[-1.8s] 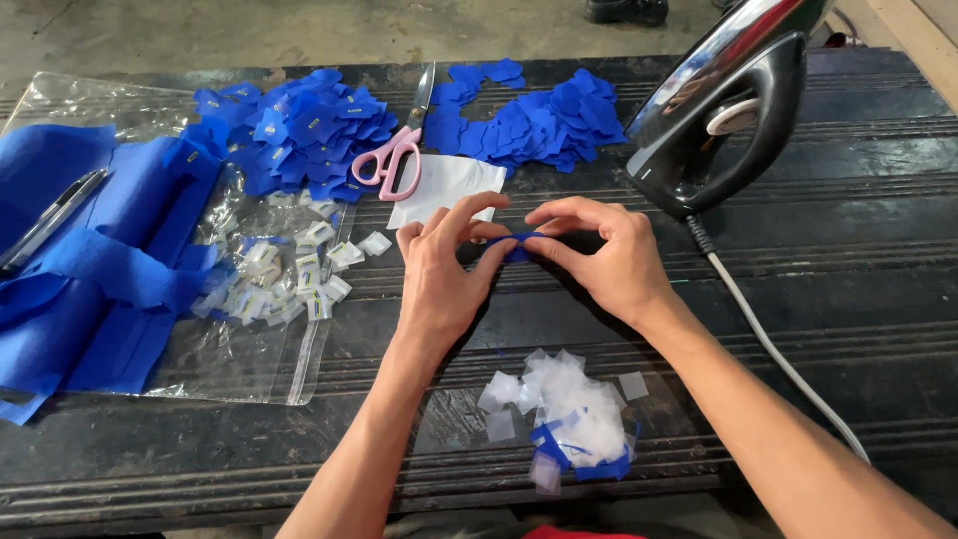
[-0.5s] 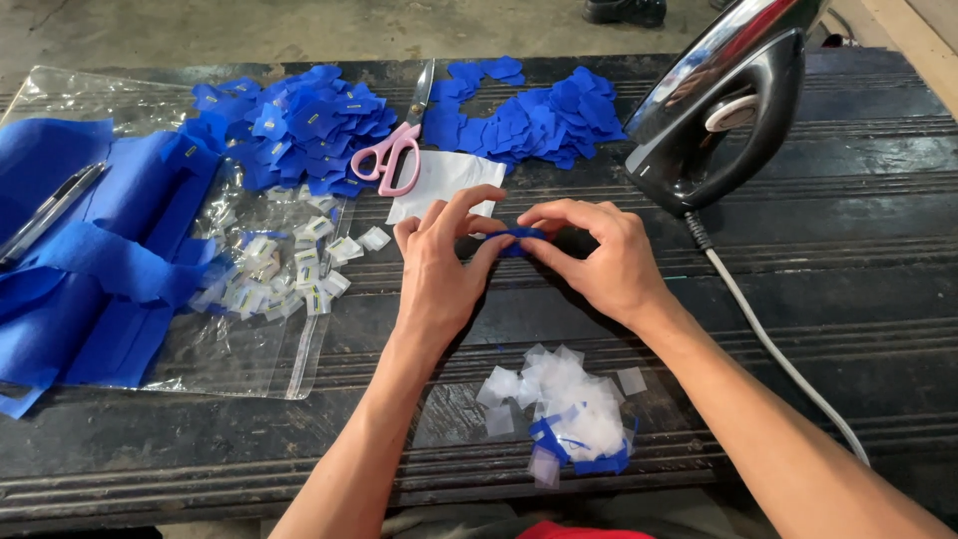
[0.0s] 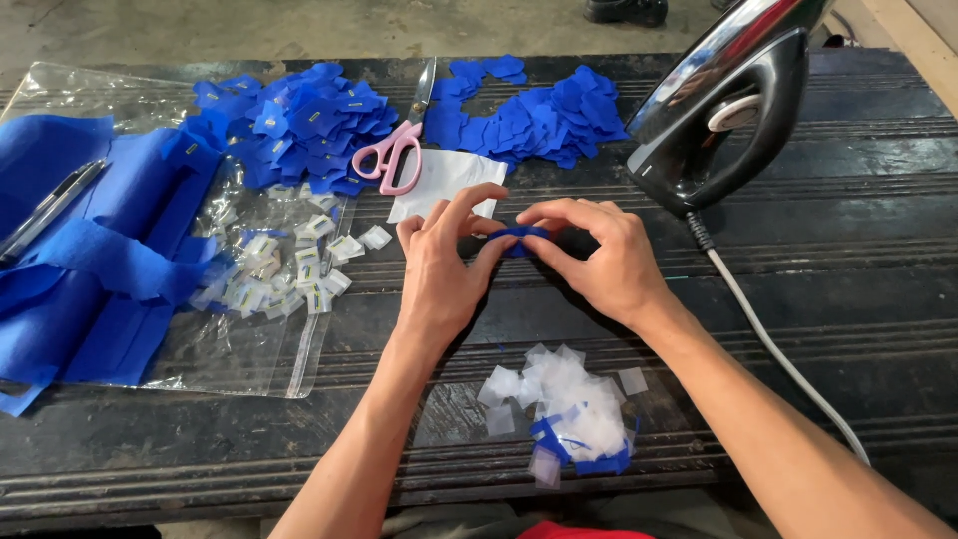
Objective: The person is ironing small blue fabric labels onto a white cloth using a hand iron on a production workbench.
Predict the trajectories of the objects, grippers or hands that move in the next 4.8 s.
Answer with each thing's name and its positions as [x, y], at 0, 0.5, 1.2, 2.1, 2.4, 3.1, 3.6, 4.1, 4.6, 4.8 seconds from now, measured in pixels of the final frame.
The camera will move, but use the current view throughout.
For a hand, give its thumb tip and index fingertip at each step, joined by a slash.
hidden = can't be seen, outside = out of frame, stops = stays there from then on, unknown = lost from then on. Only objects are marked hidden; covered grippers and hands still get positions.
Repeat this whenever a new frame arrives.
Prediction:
blue fabric piece with attached label: [516, 240] [484, 200] hidden hidden hidden hidden hidden hidden hidden hidden
blue fabric cutout: hidden hidden hidden hidden hidden [548, 169] [537, 191] [526, 211] [529, 217] [520, 230]
left hand: [518, 239]/[506, 193] [469, 203]/[469, 190] [297, 116]/[279, 108] [489, 222]/[486, 208] [488, 218]/[483, 212] [491, 217]/[481, 211] [489, 226]/[488, 210] [495, 233]/[503, 204] [512, 250]/[520, 216] [510, 247]/[517, 193]
right hand: [524, 238]/[520, 215] [535, 226]/[525, 204] [538, 225]/[526, 209] [525, 213]/[525, 172] [522, 212]/[550, 165] [537, 211]/[538, 194] [537, 224]/[532, 227] [530, 228]/[533, 222] [543, 216]/[539, 215] [534, 216]/[527, 215]

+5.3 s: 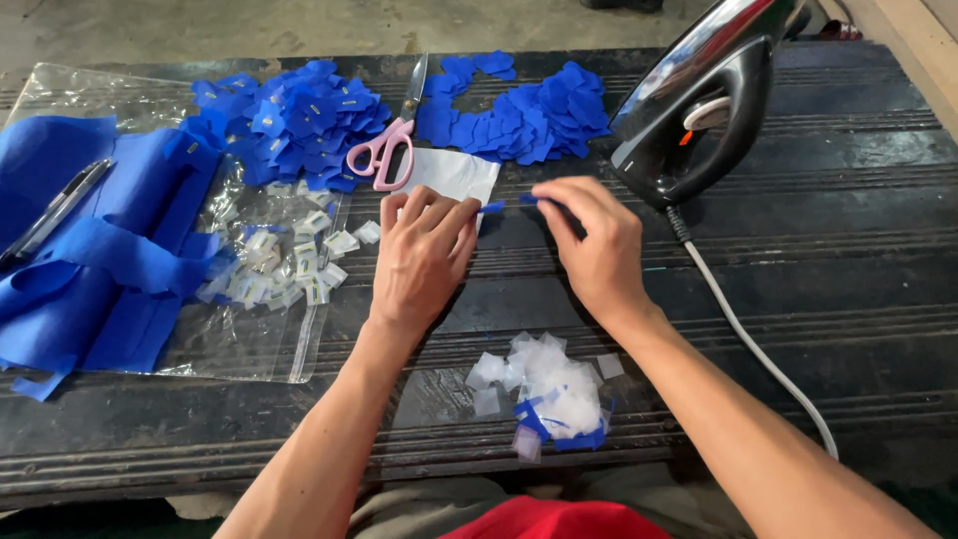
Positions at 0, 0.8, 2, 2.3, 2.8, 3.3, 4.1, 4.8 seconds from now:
blue fabric cutout: [491, 208] [506, 245] [507, 231] stops
blue fabric cutout: [530, 199] [519, 167] stops
left hand: [474, 217]/[480, 204] [496, 236]/[487, 238] [468, 214]/[474, 198] [395, 232]/[368, 212] [387, 229]/[369, 219] [465, 221]/[444, 195] [511, 244]/[504, 221] [511, 244]/[510, 232]
right hand: [540, 199]/[532, 189] [519, 245]/[514, 241] [532, 232]/[520, 220] [531, 233]/[520, 221] [534, 234]/[522, 223] [525, 234]/[519, 217] [521, 241]/[520, 222] [513, 244]/[515, 228]

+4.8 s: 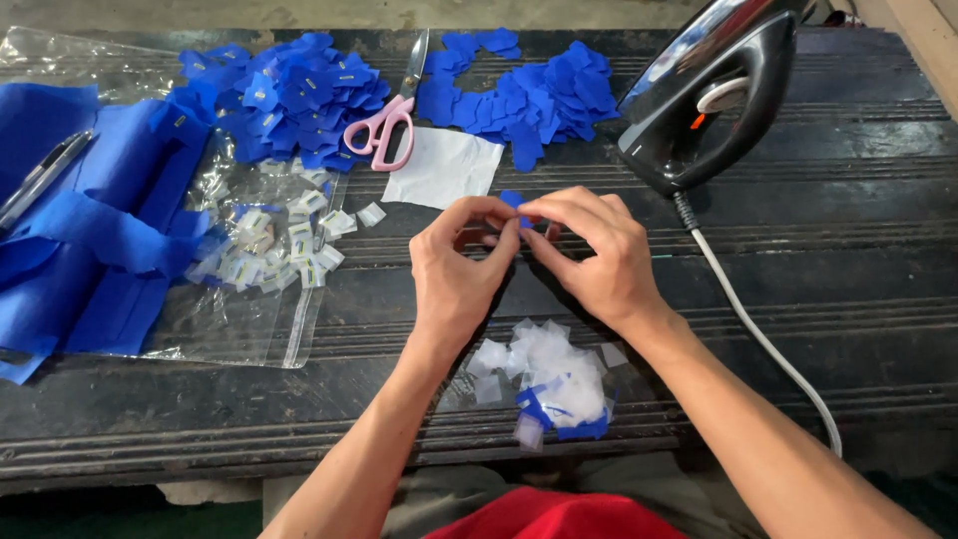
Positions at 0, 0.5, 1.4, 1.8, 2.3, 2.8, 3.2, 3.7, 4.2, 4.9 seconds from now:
small clear transfer label: [519, 219] [513, 219] [532, 196] [529, 204] [516, 213] stops
left hand: [516, 227]/[515, 215] [515, 222]/[507, 218] [488, 207]/[497, 192] [507, 231]/[504, 198] stops
right hand: [518, 227]/[520, 211] [496, 231]/[510, 205] [530, 209]/[535, 197] [533, 217]/[531, 201] [521, 222]/[518, 204] [521, 216]/[519, 187] stops

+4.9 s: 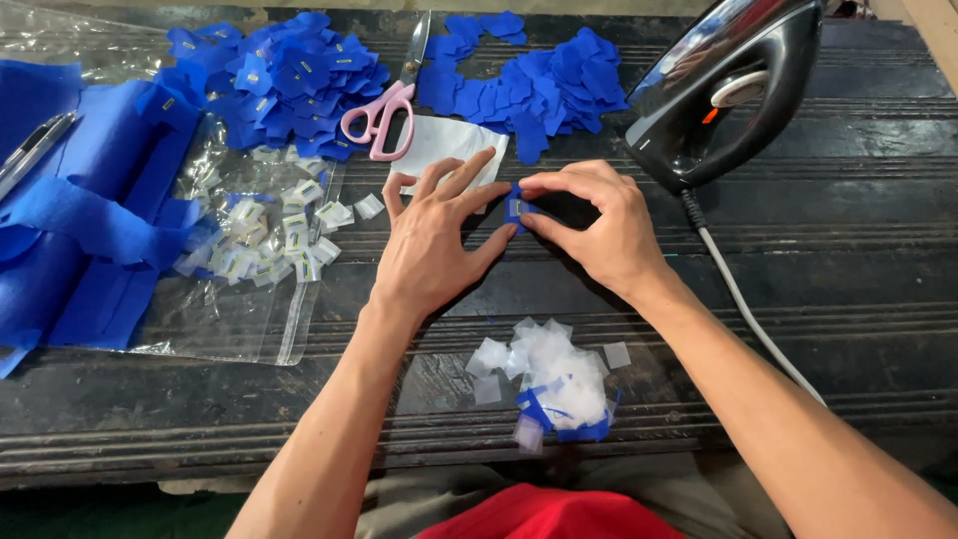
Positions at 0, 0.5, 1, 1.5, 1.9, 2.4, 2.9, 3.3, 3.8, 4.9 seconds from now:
left hand: [513, 229]/[507, 191] [512, 231]/[506, 192] [512, 231]/[506, 192] [513, 231]/[507, 191] [512, 231]/[506, 191] [513, 232]/[507, 193] [510, 230]/[507, 210] stops

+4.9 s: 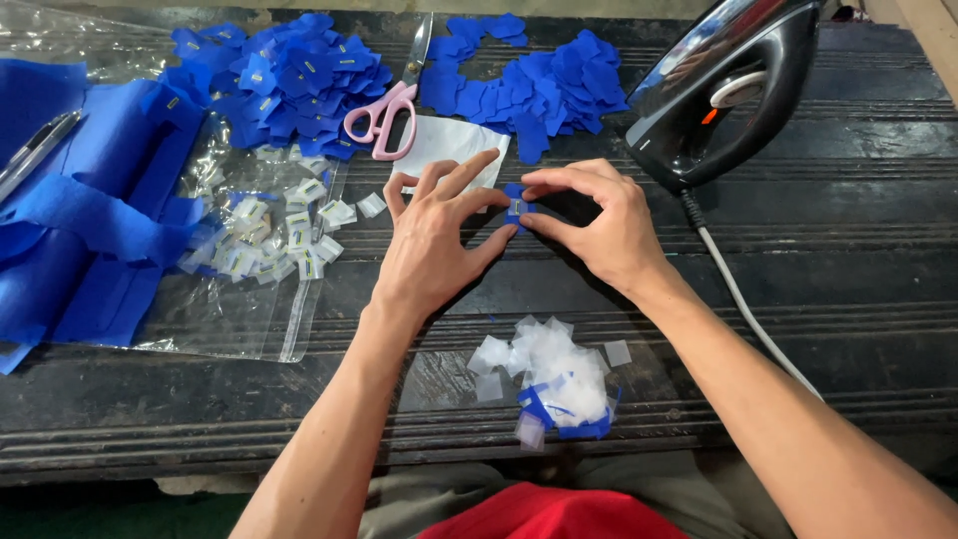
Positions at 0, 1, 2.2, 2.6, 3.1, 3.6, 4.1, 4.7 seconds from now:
white square cloth: [452, 151] [452, 151] [452, 151] [452, 151] [452, 151] [473, 175] [513, 200] [511, 212]
left hand: [511, 230]/[504, 209] [510, 229]/[503, 209] [464, 215]/[464, 174] [452, 222]/[461, 187] [452, 213]/[454, 210] [486, 214]/[492, 209] [471, 213]/[470, 195] [474, 216]/[473, 195]
right hand: [518, 217]/[523, 178] [519, 217]/[523, 177] [528, 211]/[532, 173] [524, 213]/[529, 176] [536, 179]/[530, 147] [530, 154]/[507, 168] [570, 190]/[551, 197] [540, 227]/[543, 204]

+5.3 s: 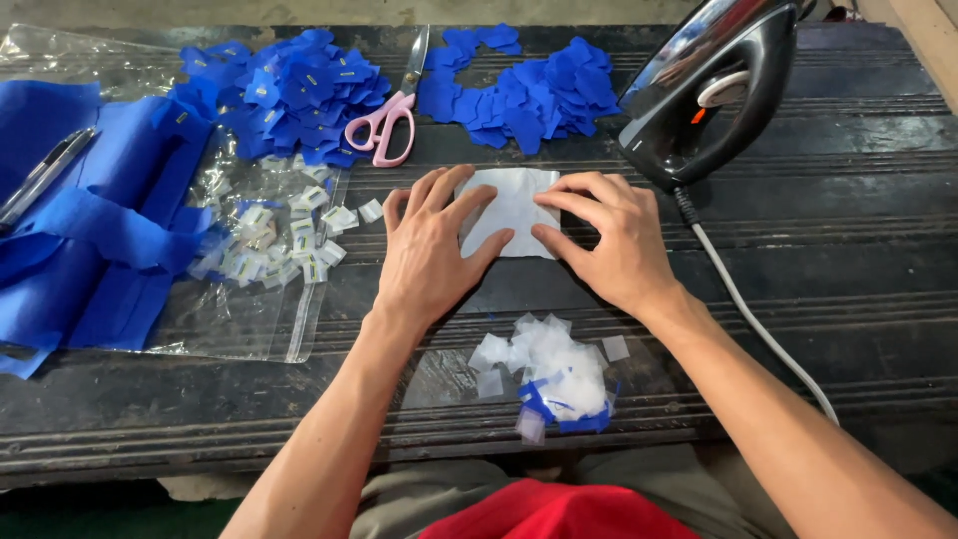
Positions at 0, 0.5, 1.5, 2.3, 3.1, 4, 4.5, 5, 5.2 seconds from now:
black and chrome iron: [716, 78] [716, 78] [672, 187] [638, 218] [636, 217] [628, 208] [666, 182] [731, 68] [741, 61]
right hand: [534, 227]/[538, 204] [723, 114]/[784, 134] [634, 138]/[691, 122] [593, 205]/[639, 191] [598, 205]/[641, 192] [595, 195]/[641, 188] [620, 136]/[667, 132] [789, 14]/[784, 38] [807, 33]/[797, 60]

